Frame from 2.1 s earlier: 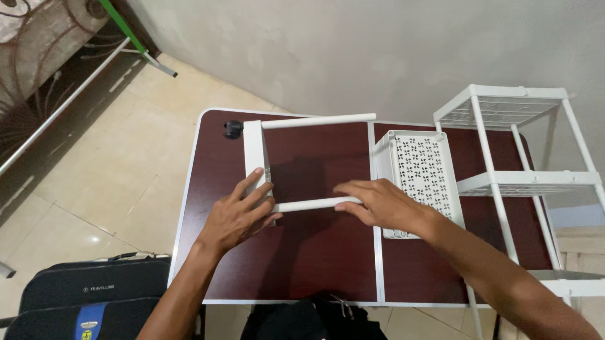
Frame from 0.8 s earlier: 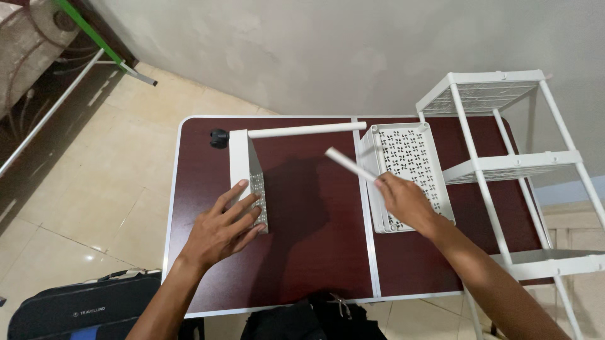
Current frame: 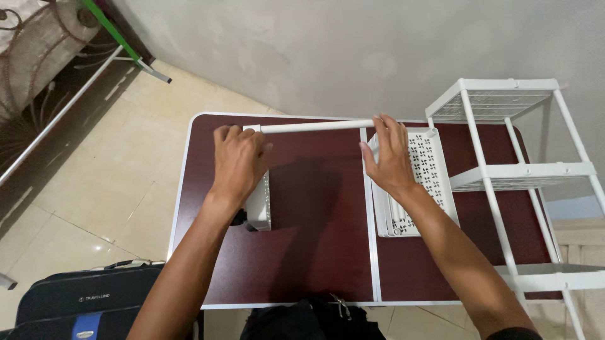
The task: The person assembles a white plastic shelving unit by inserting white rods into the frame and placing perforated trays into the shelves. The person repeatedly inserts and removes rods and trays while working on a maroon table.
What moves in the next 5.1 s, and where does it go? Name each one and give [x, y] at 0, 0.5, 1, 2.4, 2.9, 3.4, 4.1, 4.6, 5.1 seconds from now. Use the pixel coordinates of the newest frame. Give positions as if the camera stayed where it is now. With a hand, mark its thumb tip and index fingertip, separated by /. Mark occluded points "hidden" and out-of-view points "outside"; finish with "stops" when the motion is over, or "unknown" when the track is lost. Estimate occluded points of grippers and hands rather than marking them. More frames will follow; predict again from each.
white perforated base tray: [258, 181] [241, 187] [243, 188] [240, 191] [240, 192] [239, 192] [239, 189] [278, 205] [299, 197]
white plastic rod: [320, 126] [298, 137] [303, 144] [303, 142] [303, 145] [307, 152] [404, 151] [395, 171] [398, 181]
black caster wheel: [251, 227] hidden hidden hidden hidden hidden hidden hidden [265, 229]
black caster wheel: [238, 217] hidden hidden hidden hidden hidden hidden hidden [340, 236]
left hand: [269, 147]/[261, 148] [262, 145]/[252, 136] [272, 148]/[257, 140] [275, 142]/[256, 146] [275, 141]/[255, 148] [277, 143]/[258, 148] [265, 139]/[242, 112] [304, 174]/[285, 146] [326, 247]/[348, 233]
right hand: [364, 146]/[376, 119] [315, 142]/[310, 128] [317, 148]/[317, 157] [314, 145]/[323, 143] [315, 152]/[321, 144] [315, 149]/[333, 171] [404, 169]/[406, 166] [382, 175]/[385, 171] [328, 202]/[333, 189]

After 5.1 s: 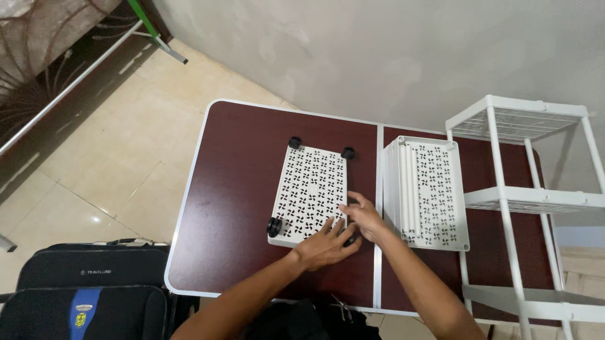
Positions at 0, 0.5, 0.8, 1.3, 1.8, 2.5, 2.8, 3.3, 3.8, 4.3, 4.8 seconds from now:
white perforated base tray: [310, 196] [311, 197] [307, 199] [304, 201] [304, 199] [304, 200] [304, 202] [301, 204] [283, 201] stops
black caster wheel: [348, 153] [345, 150] [339, 152] [334, 155] [333, 159] [379, 157] [418, 172] stops
black caster wheel: [295, 143] [292, 145] [284, 148] [284, 148] [284, 148] [284, 148] [284, 148] [292, 148] [329, 171] stops
black caster wheel: [274, 227] [281, 240] [282, 246] hidden hidden hidden hidden hidden [238, 169] stops
black caster wheel: [350, 241] [341, 246] [336, 245] [336, 245] [336, 245] [336, 245] [336, 245] [319, 256] [236, 227] stops
left hand: [333, 250]/[358, 238] [341, 255]/[344, 233] [327, 194]/[317, 159] [332, 197]/[321, 148] [331, 196]/[322, 148] [332, 195]/[322, 147] [333, 192]/[313, 157] [315, 206]/[281, 167] [290, 220]/[309, 170] [337, 206]/[315, 169] [336, 205]/[315, 169]
right hand: [339, 205]/[344, 192] [340, 210]/[343, 193] [340, 181]/[352, 162] [330, 161]/[330, 151] [331, 166]/[328, 154] [378, 166]/[384, 144] [415, 182]/[423, 156] [364, 165]/[371, 141] [323, 181]/[328, 169] [331, 186]/[328, 176] [331, 185]/[328, 176]

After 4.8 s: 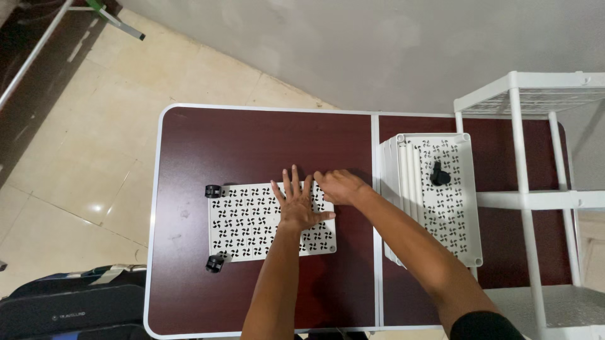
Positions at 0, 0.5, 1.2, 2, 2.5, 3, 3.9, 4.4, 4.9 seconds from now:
white perforated base tray: [272, 221] [266, 220] [293, 192] [290, 222] [291, 219] [292, 223] [281, 226] [270, 207] [275, 228]
black caster wheel: [326, 179] [358, 174] [450, 209] [446, 216] stops
black caster wheel: [214, 192] [214, 192] [302, 129] [325, 170] [325, 162] [326, 165] [439, 202] stops
black caster wheel: [216, 263] [216, 263] [238, 155] [261, 160] [261, 160] [261, 160] [261, 160] [320, 163] [333, 195]
left hand: [336, 219]/[310, 174] [332, 218]/[306, 175] [311, 252]/[349, 219] [328, 226]/[309, 169] [330, 224]/[312, 166] [329, 225]/[311, 166] [314, 239]/[314, 177] [267, 247]/[325, 221] [321, 270]/[317, 198]
right hand: [329, 191]/[325, 181] [353, 184]/[360, 174] [445, 206]/[457, 202] [322, 178]/[324, 157] [325, 172]/[323, 164] [328, 174]/[324, 163] [421, 205]/[443, 188] [399, 196]/[419, 175] [328, 209]/[327, 182]

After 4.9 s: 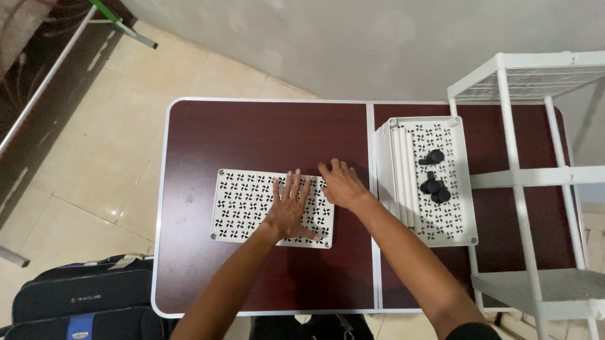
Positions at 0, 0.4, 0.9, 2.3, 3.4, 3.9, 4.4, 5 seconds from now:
white perforated base tray: [273, 209] [274, 206] [274, 205] [274, 202] [403, 176] [471, 178] [424, 184] [421, 178]
black caster wheel: [328, 178] [328, 176] [329, 178] [454, 148] [454, 148] hidden hidden hidden
left hand: [318, 247]/[313, 181] [323, 236]/[310, 173] [323, 233]/[309, 173] [239, 198]/[218, 195] [374, 125]/[360, 110] [462, 126]/[446, 131] [406, 169]/[388, 153] [405, 174]/[383, 159]
right hand: [323, 190]/[322, 165] [331, 186]/[325, 177] [329, 185]/[328, 182] [337, 189]/[350, 180] [466, 223]/[462, 216] [506, 252]/[522, 254] [431, 263]/[447, 242] [478, 222]/[473, 212]

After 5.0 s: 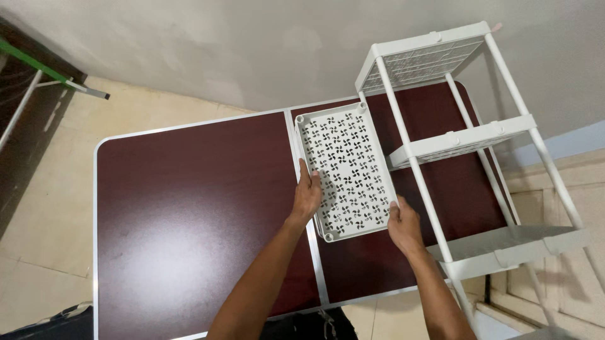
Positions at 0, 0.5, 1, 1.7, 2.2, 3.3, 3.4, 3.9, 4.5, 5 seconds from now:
white perforated base tray: [346, 172] [344, 169] [340, 171] [208, 186] [111, 195] [111, 186] stops
stack of white perforated trays: [344, 178] [342, 175] [338, 177] [210, 191] [122, 199] [133, 186] stops
white plastic shelving unit: [487, 194] [487, 194] [487, 194] [487, 194] [487, 194] [487, 194] [487, 194] [487, 194] [478, 176] [443, 161]
left hand: [315, 172]/[299, 162] [298, 183]/[316, 185] [300, 186]/[321, 186] [173, 199]/[202, 195] [84, 207]/[118, 201] [68, 204]/[111, 205] [65, 201]/[108, 201] [18, 215]/[52, 226] [192, 142]/[186, 136] [261, 159]/[266, 158]
right hand: [392, 202]/[389, 194] [404, 182]/[374, 189] [389, 186]/[369, 186] [258, 197]/[243, 198] [165, 200]/[155, 203] [194, 201]/[203, 199] [210, 201]/[223, 197] [407, 184]/[441, 171] [439, 198]/[441, 194] [424, 214]/[436, 211]

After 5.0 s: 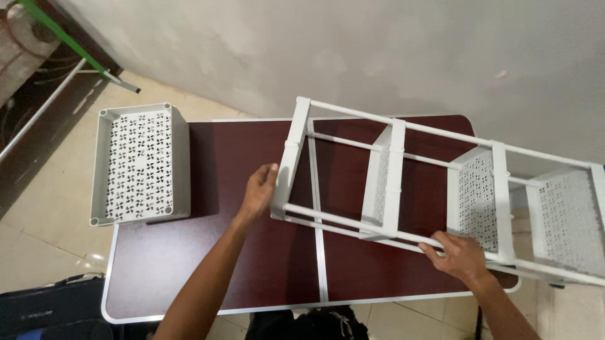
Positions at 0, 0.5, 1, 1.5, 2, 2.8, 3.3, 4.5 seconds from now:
white plastic shelving unit: [444, 194] [432, 196] [422, 197] [421, 192] [406, 160] [442, 180] [436, 191] [425, 184]
left hand: [274, 167]/[278, 168] [287, 214]/[284, 218] [258, 155]/[260, 160] [293, 159]/[274, 139] [272, 162]/[244, 126] [282, 213]/[279, 209] [255, 185]/[263, 188] [274, 190]/[275, 193]
right hand: [422, 244]/[434, 242] [402, 214]/[414, 197] [316, 157]/[322, 133] [363, 142]/[364, 137] [374, 138]/[368, 126] [324, 221]/[328, 198] [277, 230]/[283, 220] [274, 233]/[287, 220]

